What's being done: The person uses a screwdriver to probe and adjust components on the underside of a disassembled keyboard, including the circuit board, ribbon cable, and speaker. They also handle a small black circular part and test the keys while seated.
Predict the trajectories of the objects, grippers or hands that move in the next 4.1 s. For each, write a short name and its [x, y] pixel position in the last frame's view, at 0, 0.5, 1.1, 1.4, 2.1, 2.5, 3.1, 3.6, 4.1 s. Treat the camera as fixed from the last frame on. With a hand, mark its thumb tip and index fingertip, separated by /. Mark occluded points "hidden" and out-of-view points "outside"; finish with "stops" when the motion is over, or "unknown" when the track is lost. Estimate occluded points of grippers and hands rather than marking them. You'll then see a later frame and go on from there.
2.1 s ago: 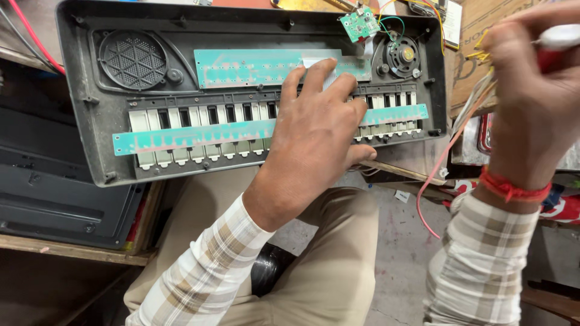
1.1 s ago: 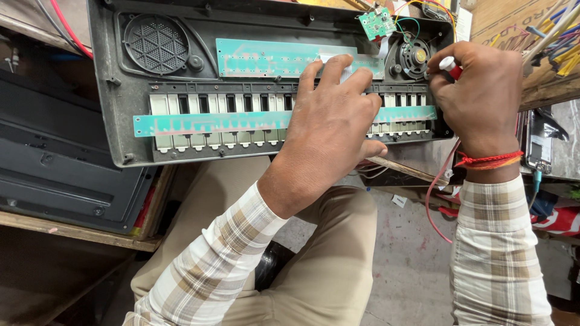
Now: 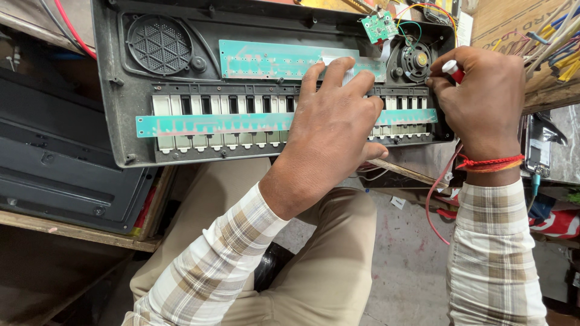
red and white screwdriver: [455, 72] [489, 114] [468, 143] [463, 141] [458, 142] [476, 138] [455, 35] [434, 38] [436, 36]
screw with metal washer: [428, 81] [432, 100] [413, 116] hidden hidden hidden hidden hidden hidden
left hand: [380, 154]/[369, 117] [412, 128]/[408, 94] [413, 114]/[416, 101] [411, 114]/[421, 107] [414, 115]/[422, 102] [418, 131]/[427, 117] [406, 117]/[412, 107] stops
right hand: [432, 76]/[436, 65] [436, 97]/[451, 95] [417, 112]/[451, 107] [421, 111]/[441, 112] [422, 113]/[432, 116] [414, 122]/[442, 113] [436, 38]/[433, 31] [414, 41]/[421, 31] [422, 36]/[423, 29]

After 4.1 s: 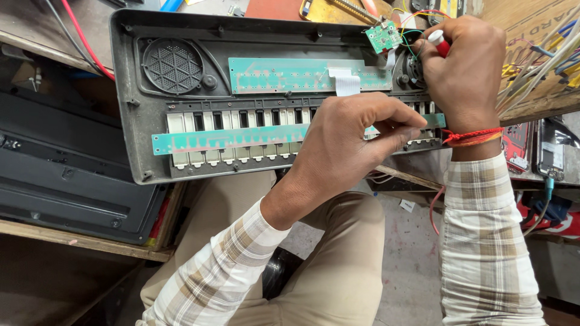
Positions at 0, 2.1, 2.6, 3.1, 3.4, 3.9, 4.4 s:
red and white screwdriver: [441, 44] hidden hidden hidden hidden [132, 268] [125, 204]
left hand: [415, 131]/[420, 122] [418, 126]/[415, 108] [413, 126]/[398, 124] [419, 159]/[403, 137] [319, 199]/[316, 183] [67, 217]/[62, 212] [80, 213]/[74, 202]

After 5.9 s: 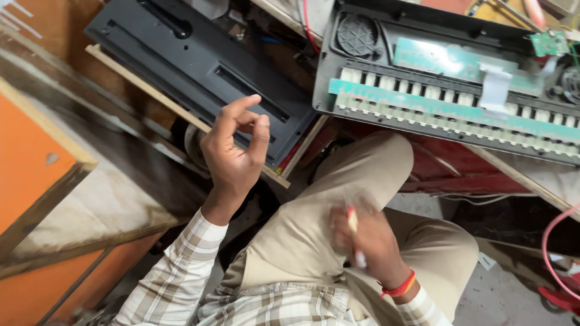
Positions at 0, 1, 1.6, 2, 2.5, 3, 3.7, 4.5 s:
red and white screwdriver: [353, 222] [567, 213] outside outside outside outside outside outside
round black speaker: [571, 83] [571, 83] [571, 83] [571, 83] [573, 82] outside outside outside
small green circuit board with red knob: [548, 43] [548, 43] [548, 43] [548, 43] [548, 43] [548, 43] [547, 58] [541, 76]
left hand: [265, 115]/[258, 98] [303, 125]/[286, 98] [377, 216]/[381, 205] [394, 245]/[395, 238] stops
right hand: [352, 226]/[346, 215] [531, 203]/[540, 196] outside [572, 86]/outside outside outside outside outside

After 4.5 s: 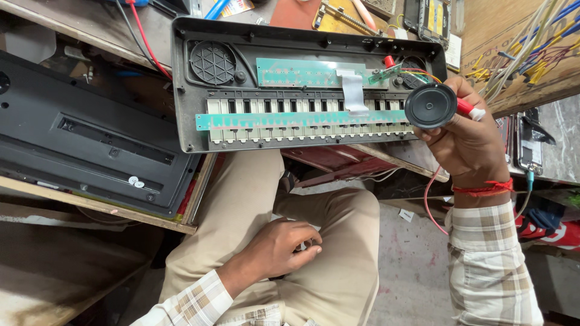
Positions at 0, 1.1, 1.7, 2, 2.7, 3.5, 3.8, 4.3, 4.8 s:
red and white screwdriver: [460, 105] [452, 136] [437, 136] [424, 123] [452, 108] [429, 102] [469, 104] [528, 89] outside
round black speaker: [430, 106] [427, 127] [392, 134] [376, 117] [405, 104] [384, 103] stops
small green circuit board with red knob: [385, 73] [385, 84] [383, 85] [383, 77] [378, 73] [374, 69] stops
thin red wire: [417, 70] [419, 88] [425, 87] [429, 70] [433, 49] [426, 59] stops
thin yellow wire: [426, 74] [430, 93] [434, 93] [437, 80] [448, 52] [431, 61] stops
left hand: [317, 250]/[316, 245] [319, 247]/[319, 239] [320, 248]/[320, 239] [320, 248]/[321, 239] [321, 248]/[320, 240] [319, 247]/[319, 240] [330, 232]/[331, 223] [385, 80]/[376, 53] [374, 82]/[366, 63]
right hand: [443, 107]/[448, 104] [439, 128]/[442, 125] [407, 136]/[426, 134] [386, 121]/[409, 122] [412, 104]/[435, 111] [391, 104]/[411, 104] [441, 92]/[443, 100] [545, 103]/[499, 88] outside/[440, 6]

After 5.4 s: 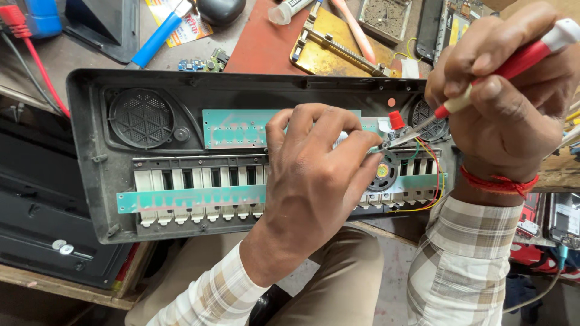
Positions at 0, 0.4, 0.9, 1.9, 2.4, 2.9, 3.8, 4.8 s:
red and white screwdriver: [494, 80] [504, 105] [489, 122] [509, 170] [497, 52] [477, 60] [472, 64] [472, 76]
small green circuit board with red knob: [391, 139] [396, 142] [396, 143] [400, 148] [393, 151] [390, 141] stops
thin yellow wire: [442, 186] [442, 186] [442, 186] [442, 186] [442, 186] [442, 186] [442, 186] [462, 191]
left hand: [375, 162]/[375, 144] [378, 163]/[381, 147] [382, 161]/[382, 145] [381, 163]/[380, 152] [372, 174]/[369, 164] [378, 212]/[364, 107] [429, 254]/[400, 213] [455, 272]/[452, 203]
right hand: [488, 84]/[491, 78] [499, 122]/[483, 105] [464, 156]/[451, 130] [536, 171]/[529, 151] [492, 73]/[505, 58] [483, 57]/[512, 35] [488, 41]/[494, 45] [496, 53]/[519, 44]

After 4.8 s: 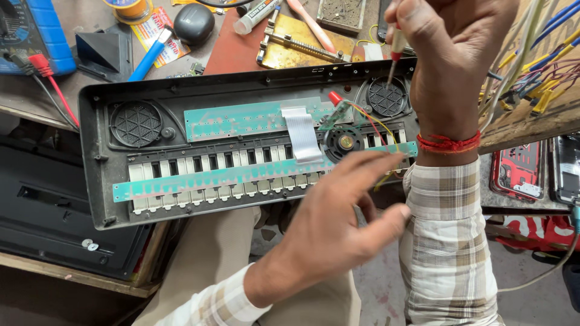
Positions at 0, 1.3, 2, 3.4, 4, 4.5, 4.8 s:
red and white screwdriver: [400, 38] [382, 36] [396, 33] [382, 53] [381, 56] [384, 59] [383, 61]
thin red wire: [374, 127] [270, 87] [276, 101] [282, 146] stops
thin yellow wire: [394, 140] [278, 110] [286, 120] [338, 145] stops
left hand: [401, 219]/[396, 157] [274, 113]/[266, 70] [278, 123]/[271, 101] [264, 165]/[264, 148] [266, 166]/[266, 148] [308, 177]/[309, 154] [340, 191]/[347, 171]
right hand: [412, 11]/outside [402, 27]/outside [416, 20]/outside [388, 33]/[388, 32] [381, 35]/[383, 30] [387, 24]/[391, 47] [390, 26]/[389, 47]

